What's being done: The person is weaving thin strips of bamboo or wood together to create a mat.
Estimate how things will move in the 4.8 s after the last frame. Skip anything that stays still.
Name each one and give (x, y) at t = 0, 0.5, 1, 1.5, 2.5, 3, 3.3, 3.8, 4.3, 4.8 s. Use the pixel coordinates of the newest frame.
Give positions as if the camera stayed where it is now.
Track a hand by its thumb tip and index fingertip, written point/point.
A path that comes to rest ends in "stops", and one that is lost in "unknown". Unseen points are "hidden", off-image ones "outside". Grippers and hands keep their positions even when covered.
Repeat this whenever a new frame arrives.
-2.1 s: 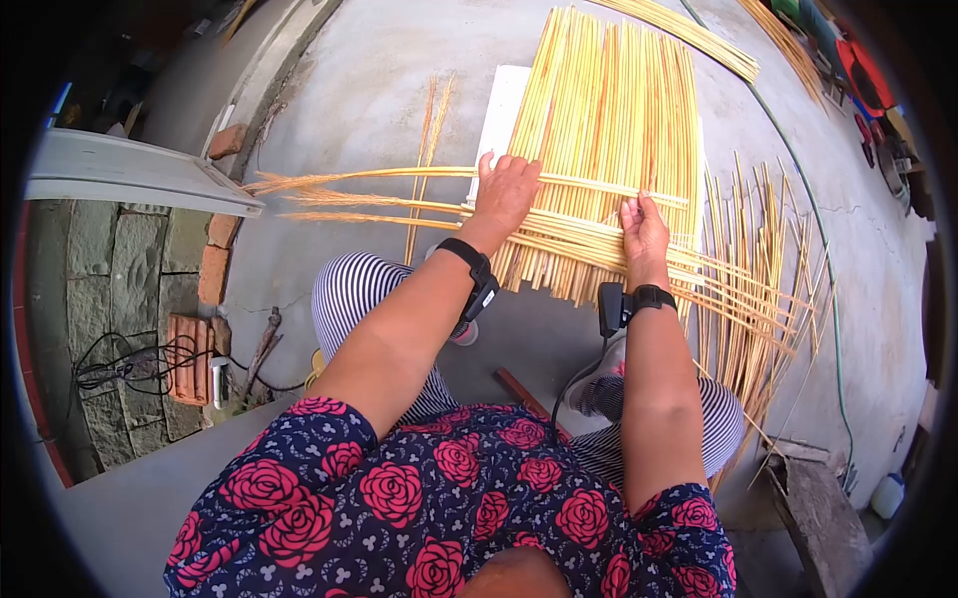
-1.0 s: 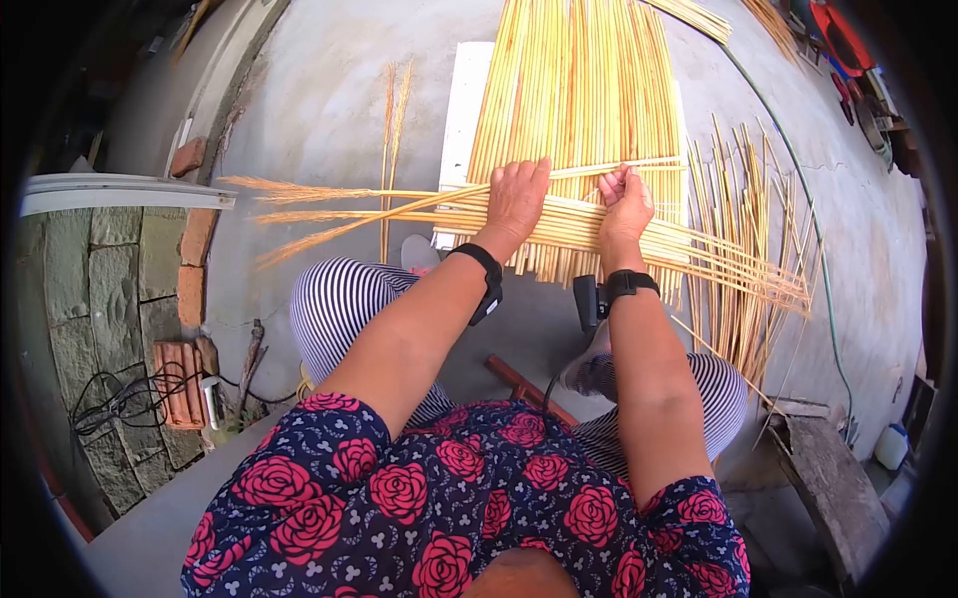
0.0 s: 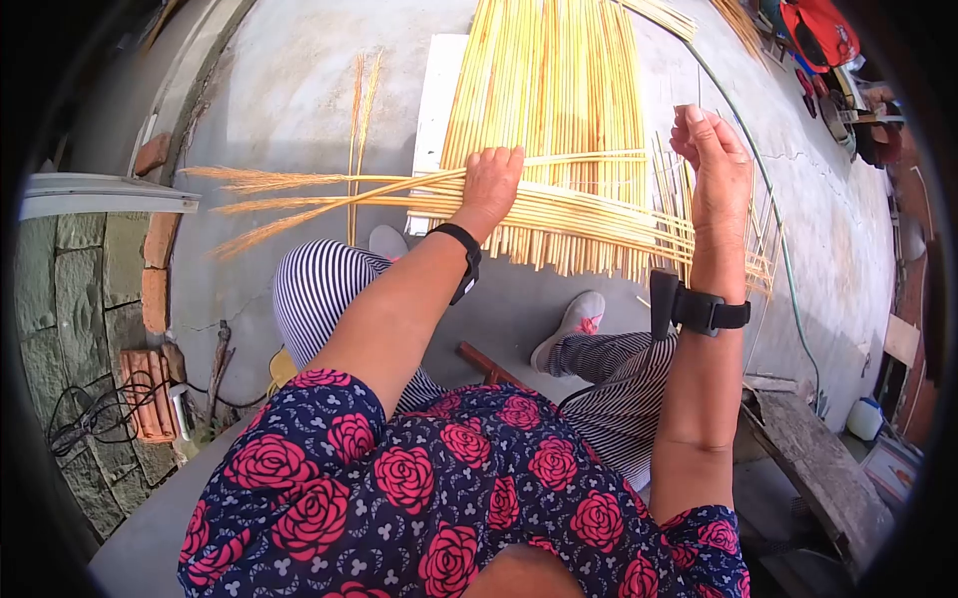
bunch of long tasseled straw stalks: (449, 175) (431, 179) (427, 180) (422, 176) (451, 160) (455, 161) (456, 162) (451, 165) (426, 165) (440, 166)
needle with white thread: (699, 90) (916, 267) hidden (554, 172) (553, 191) stops
left hand: (512, 168)/(520, 152) (509, 168)/(517, 151) (511, 169)/(517, 155) (513, 169)/(518, 152) (527, 175)/(534, 162) stops

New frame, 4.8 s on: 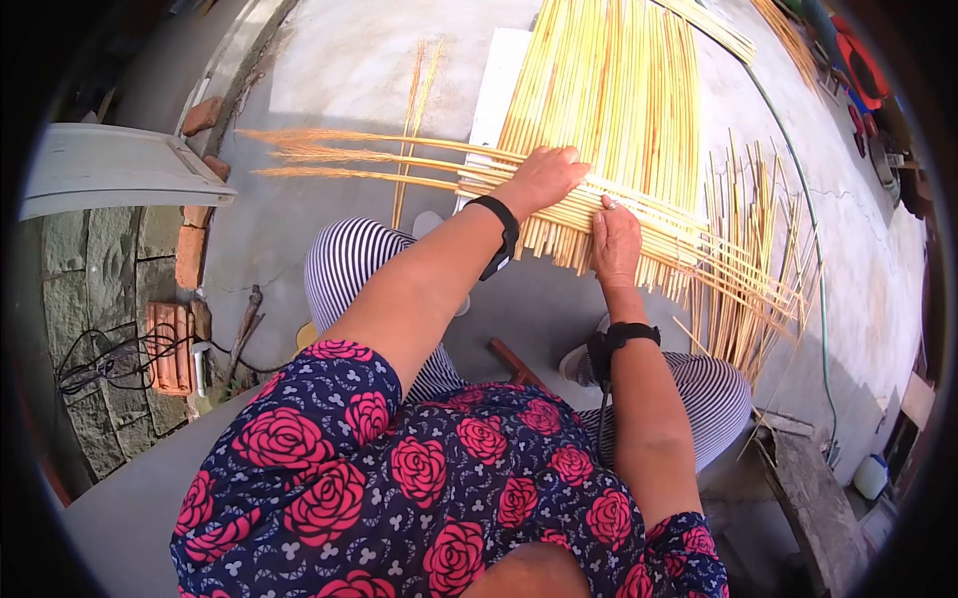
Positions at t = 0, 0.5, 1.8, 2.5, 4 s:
needle with white thread: (606, 199) (606, 198) (609, 200) (611, 200) (630, 205)
right hand: (597, 215)/(601, 210) (596, 217)/(602, 203) (600, 214)/(605, 202) (601, 213)/(607, 201) (627, 208)/(631, 205)

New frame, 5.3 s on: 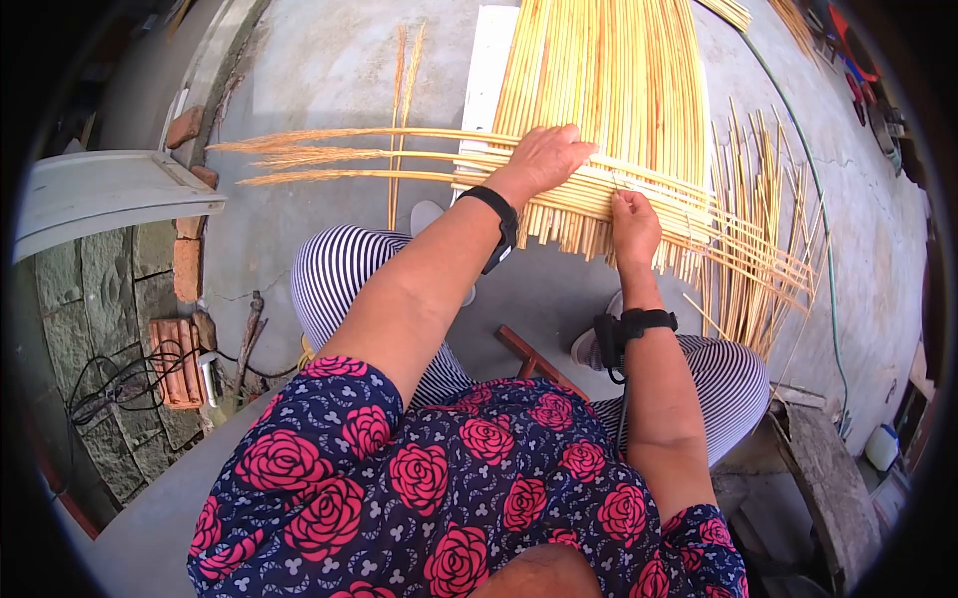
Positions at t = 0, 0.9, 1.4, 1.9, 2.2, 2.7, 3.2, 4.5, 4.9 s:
bunch of long tasseled straw stalks: (491, 139) (492, 140) (489, 139) (487, 143) (493, 162) (492, 158) stops

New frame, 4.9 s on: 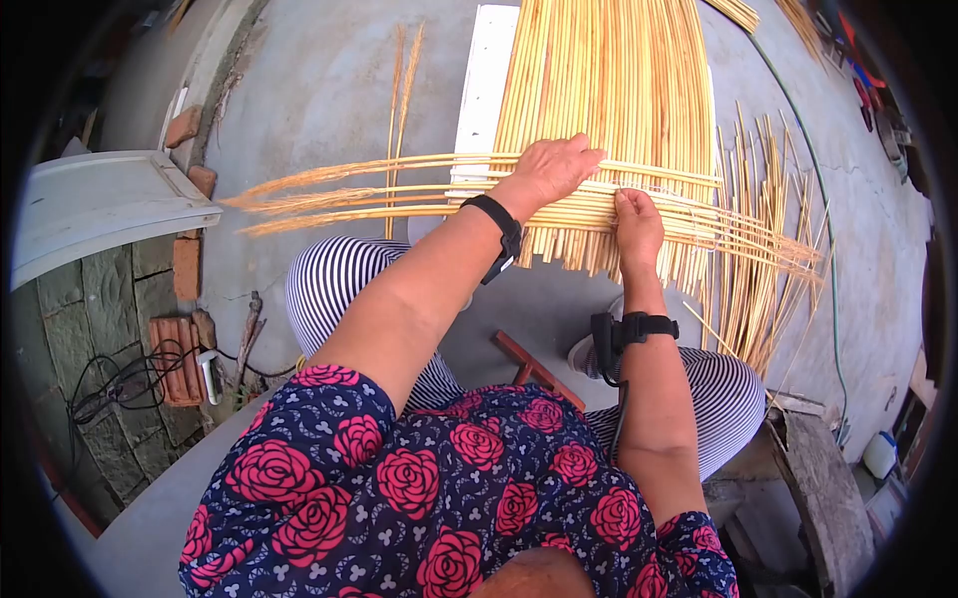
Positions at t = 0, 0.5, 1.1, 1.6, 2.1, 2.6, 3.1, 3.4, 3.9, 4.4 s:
bunch of long tasseled straw stalks: (494, 160) (494, 162) (497, 178) (499, 177) (506, 177) (510, 174) (515, 176) stops
needle with white thread: (618, 188) (620, 187) (619, 189) (622, 193) (619, 195) (623, 160) (626, 126) (711, 74) (783, 149) (578, 120)
left hand: (591, 172)/(600, 159) (592, 171)/(596, 162) (599, 187)/(597, 182) (597, 185)/(599, 181) (601, 187)/(609, 176) stops
right hand: (619, 195)/(616, 198) (620, 193)/(620, 197) (621, 190)/(620, 198) (626, 195)/(622, 197) (628, 194)/(627, 194) (625, 169)/(628, 173) (625, 124)/(630, 131) (708, 78)/(701, 87) (784, 153)/(774, 155) (590, 124)/(596, 118)

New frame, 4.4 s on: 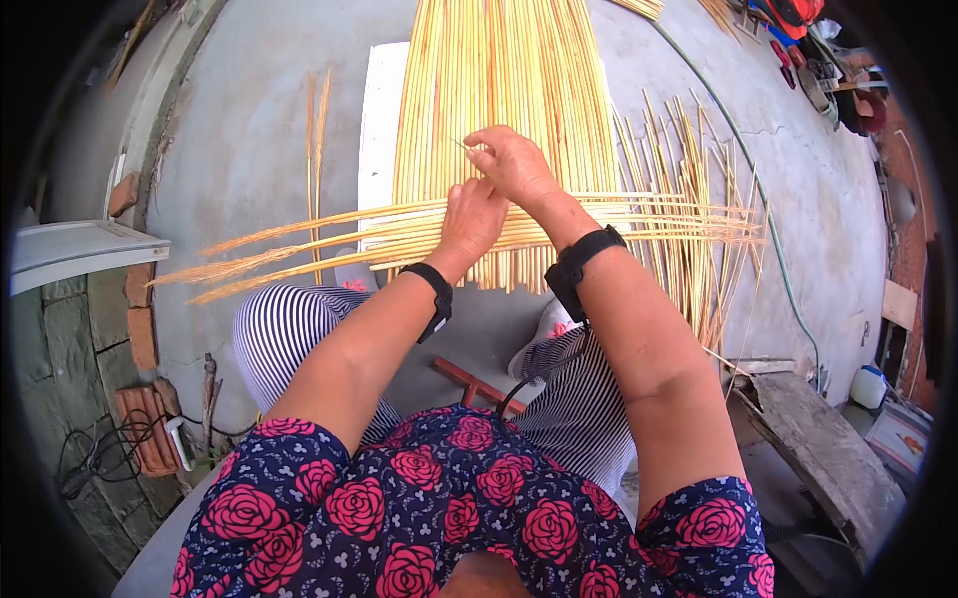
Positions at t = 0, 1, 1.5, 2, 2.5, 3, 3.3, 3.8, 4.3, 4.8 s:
needle with white thread: (461, 144) (646, 204) (693, 219) (651, 189) (488, 184) (466, 164) (468, 149) outside (500, 82) (529, 177)
left hand: (502, 202)/(506, 197) (502, 202)/(506, 198) (500, 205)/(504, 199) (504, 201)/(508, 184) (504, 196)/(505, 181) (501, 199)/(501, 180) stops
right hand: (472, 145)/(480, 137) (651, 200)/(653, 206) (698, 216)/(695, 223) (678, 190)/(670, 195) (475, 170)/(481, 182) (468, 162)/(465, 156) (469, 144)/(475, 147) outside (498, 86)/(495, 78) (539, 176)/(533, 172)

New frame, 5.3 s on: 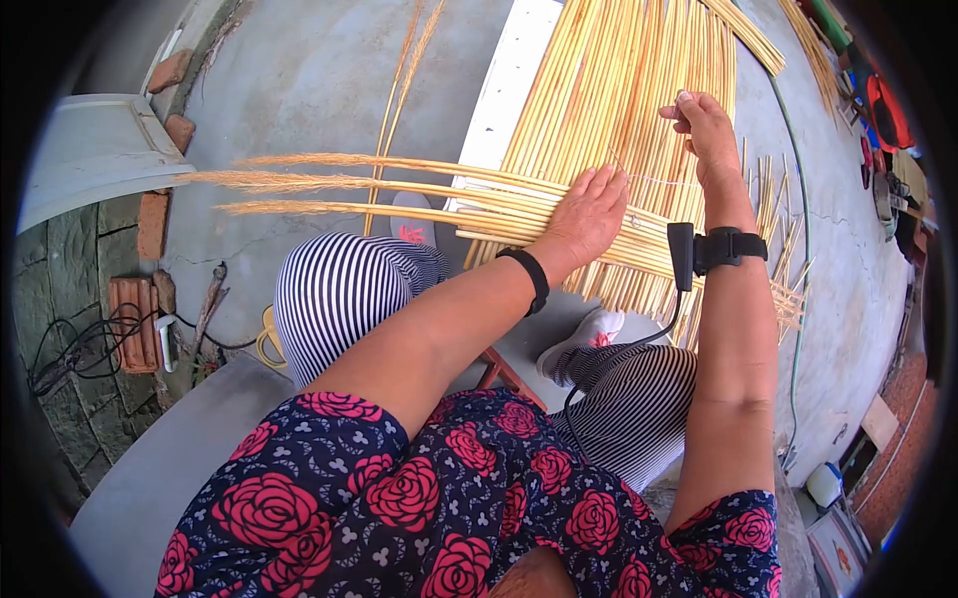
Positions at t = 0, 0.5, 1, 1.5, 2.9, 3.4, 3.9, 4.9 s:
needle with white thread: (674, 105) (665, 61) (652, 31) (666, 51) (673, 62) (641, 115) stops
left hand: (618, 211)/(625, 186) (617, 210)/(625, 194) (615, 212)/(621, 208) (614, 214)/(619, 208) (615, 214)/(619, 209) (619, 201)/(619, 202) stops
right hand: (680, 93)/(674, 99) (666, 54)/(655, 58) (654, 28)/(649, 35) (685, 49)/(676, 51) (690, 70)/(679, 59) (724, 251)/(721, 236) (710, 255)/(708, 242) (634, 232)/(649, 202)

